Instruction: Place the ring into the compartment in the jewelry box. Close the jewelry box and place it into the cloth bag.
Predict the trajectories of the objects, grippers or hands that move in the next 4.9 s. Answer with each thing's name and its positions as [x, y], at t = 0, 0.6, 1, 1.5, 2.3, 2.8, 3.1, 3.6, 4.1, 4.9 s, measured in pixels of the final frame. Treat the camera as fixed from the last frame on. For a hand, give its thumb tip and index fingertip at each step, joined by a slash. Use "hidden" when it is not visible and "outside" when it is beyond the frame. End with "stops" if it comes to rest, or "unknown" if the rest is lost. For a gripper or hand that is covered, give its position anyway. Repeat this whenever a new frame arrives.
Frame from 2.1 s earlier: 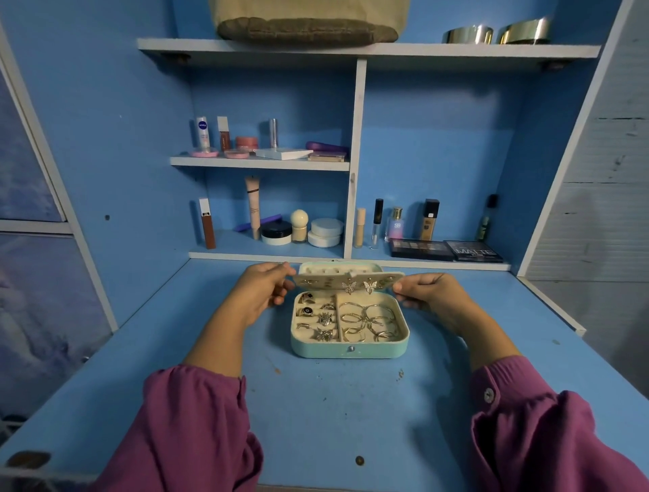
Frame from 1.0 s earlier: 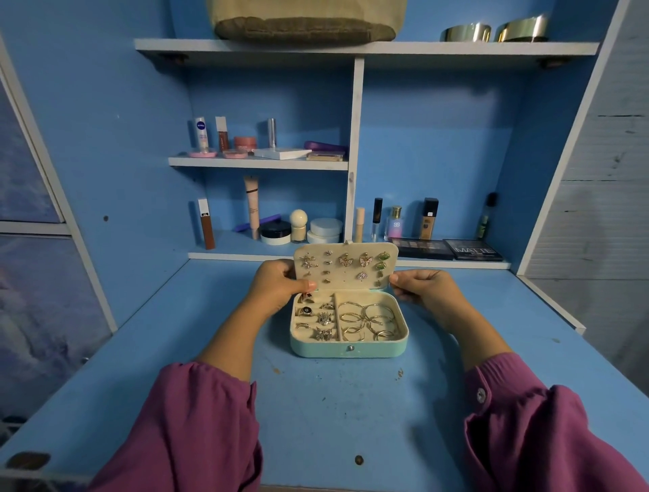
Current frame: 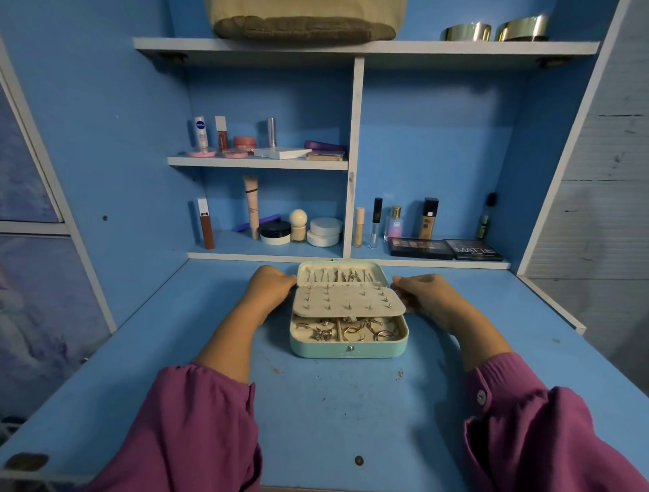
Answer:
mint green jewelry box: [348, 314] [346, 302] [346, 294] [347, 293] [346, 286] [345, 283] stops
left hand: [292, 281]/[287, 288] [294, 266]/[300, 267] [295, 261]/[296, 253] [288, 236]/[293, 263] [298, 254]/[302, 268] [301, 264]/[306, 266] [323, 308]/[310, 255] stops
right hand: [393, 278]/[390, 294] [390, 270]/[381, 270] [393, 258]/[384, 263] [405, 244]/[393, 268] [395, 263]/[387, 269] [361, 292]/[365, 268] [360, 308]/[364, 264] [360, 305]/[367, 265] [357, 282]/[367, 266] [343, 305]/[369, 266]

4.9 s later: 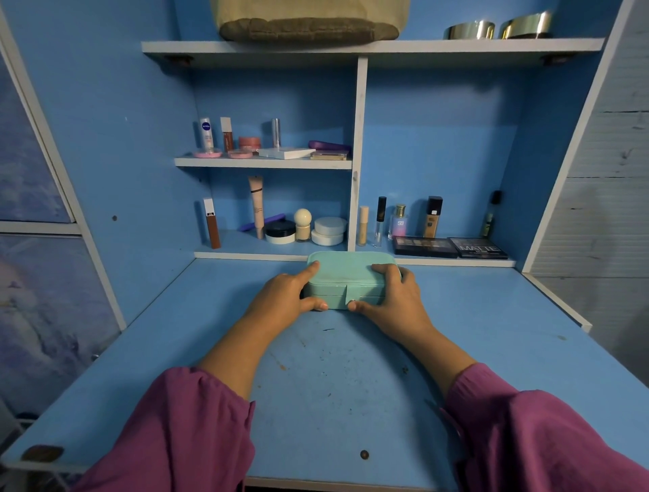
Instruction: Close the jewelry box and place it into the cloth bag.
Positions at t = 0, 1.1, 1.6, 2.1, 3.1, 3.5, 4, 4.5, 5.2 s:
mint green jewelry box: [351, 279] [405, 272] [407, 273] stops
beige cloth tote bag: [309, 18] [309, 18] [309, 18] [309, 18] outside outside outside outside [277, 200]
left hand: [328, 301]/[317, 255] [380, 291]/[367, 259] [386, 285]/[366, 258] [331, 163]/[308, 151] outside outside outside [227, 52]/[194, 1] [239, 269]/[202, 210]
right hand: [347, 303]/[373, 264] [445, 265]/[446, 257] [452, 262]/[456, 257] [403, 139]/[409, 128] [353, 0]/outside outside outside [345, 60]/[379, 22] [310, 260]/[339, 223]

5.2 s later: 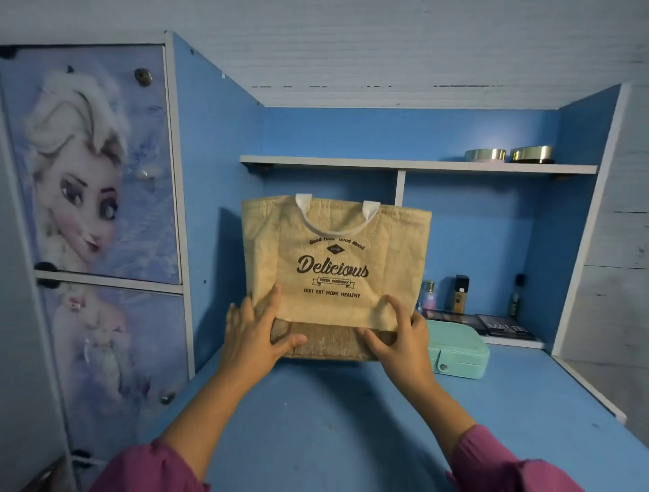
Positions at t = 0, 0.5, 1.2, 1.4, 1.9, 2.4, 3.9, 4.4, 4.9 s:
beige cloth tote bag: [334, 277] [327, 322] [331, 332] [328, 343] [332, 332] [360, 322] [342, 337] stops
left hand: [304, 332]/[274, 281] [285, 388]/[272, 317] [337, 232]/[316, 245] [342, 251]/[306, 261] [350, 273]/[343, 286] [357, 290]/[384, 286] [332, 330]/[377, 303] [334, 338]/[379, 305] [331, 336]/[376, 303]
right hand: [358, 329]/[382, 298] [402, 349]/[409, 346] [418, 264]/[404, 282] [400, 281]/[396, 308] [389, 296]/[385, 297] [418, 311]/[423, 301] [414, 315]/[413, 317] [403, 317]/[401, 322] [403, 321]/[401, 331]

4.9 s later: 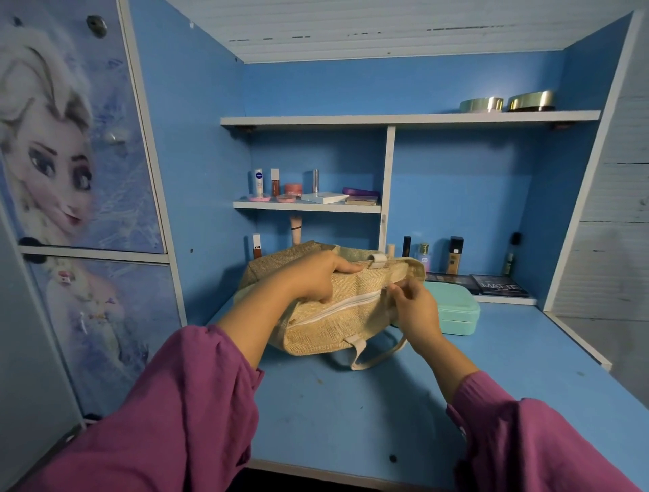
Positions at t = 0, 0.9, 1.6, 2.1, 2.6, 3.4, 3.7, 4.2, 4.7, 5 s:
mint green jewelry box: [451, 307] [451, 307] [451, 307] [451, 307] [451, 307] [451, 307] [451, 307] [438, 300] [429, 297] [429, 294]
beige cloth tote bag: [333, 301] [333, 303] [330, 302] [331, 297] [326, 283] [331, 285] [333, 287] [332, 287] stops
left hand: [320, 298]/[364, 264] [322, 300]/[373, 270] [316, 292]/[362, 264] [318, 284]/[363, 262] [302, 240]/[344, 221] [309, 271]/[348, 229] [313, 272]/[353, 233] [312, 272]/[353, 234] [307, 272]/[348, 233] [307, 272]/[346, 233]
right hand: [393, 282]/[391, 292] [392, 292]/[391, 292] [372, 295]/[367, 299] [300, 331]/[298, 341] [317, 323]/[323, 313] [402, 311]/[416, 285] [409, 321]/[433, 298] [400, 308]/[439, 288] [398, 301]/[445, 280] [395, 296]/[442, 285]

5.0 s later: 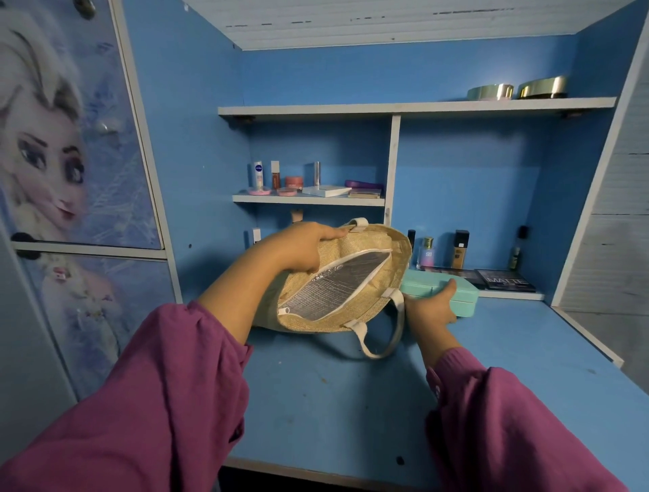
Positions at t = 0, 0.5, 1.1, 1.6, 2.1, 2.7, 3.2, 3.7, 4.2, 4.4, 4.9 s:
mint green jewelry box: [438, 291] [450, 289] [408, 271] [362, 282] [350, 281] [354, 276] [374, 280] [377, 284] [368, 284] [369, 285] hidden
beige cloth tote bag: [331, 280] [333, 280] [330, 277] [355, 279] [357, 278] [361, 274] [370, 284] [365, 293] [355, 292] stops
left hand: [309, 268]/[350, 227] [310, 266]/[353, 226] [310, 252]/[356, 221] [331, 251]/[385, 224] [336, 252]/[386, 213] [333, 236]/[386, 199] [345, 248]/[401, 214] [358, 291]/[395, 243] [301, 313]/[352, 268] [291, 308]/[350, 270] [289, 307]/[371, 300]
right hand: [399, 291]/[448, 280] [418, 278]/[461, 274] [379, 273]/[424, 249] [331, 275]/[366, 257] [325, 284]/[351, 262] [336, 279]/[361, 263] [327, 312]/[331, 318] [331, 316]/[334, 319] [331, 311]/[333, 315] [342, 307]/[346, 313] [359, 303]/[357, 307]

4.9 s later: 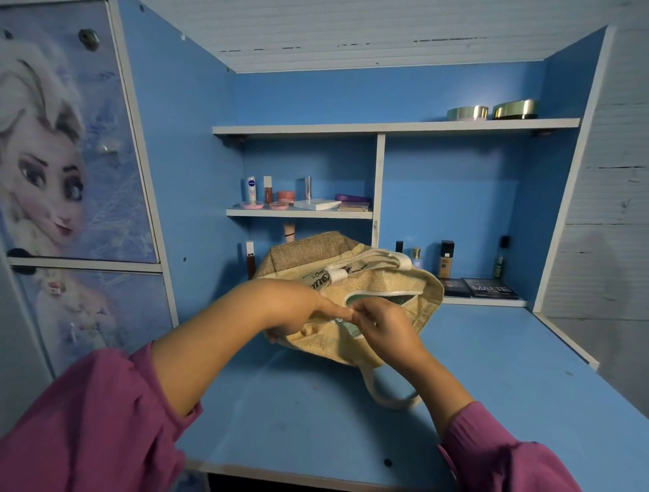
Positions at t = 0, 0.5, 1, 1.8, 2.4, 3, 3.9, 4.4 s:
beige cloth tote bag: [345, 297] [344, 300] [349, 312] [329, 326] [318, 279] [326, 276] [332, 274] [344, 276]
left hand: [281, 316]/[359, 309] [288, 335]/[337, 327] [336, 321]/[391, 310] [353, 319]/[380, 289] [337, 236]/[338, 203] [318, 203]/[314, 194] [267, 233]/[264, 227] [283, 234]/[266, 196]
right hand: [348, 312]/[347, 316] [388, 308]/[388, 316] [415, 315]/[418, 321] [443, 301]/[437, 305] [420, 277]/[402, 270] [388, 284]/[378, 287] [396, 242]/[399, 237] [401, 227]/[424, 217]

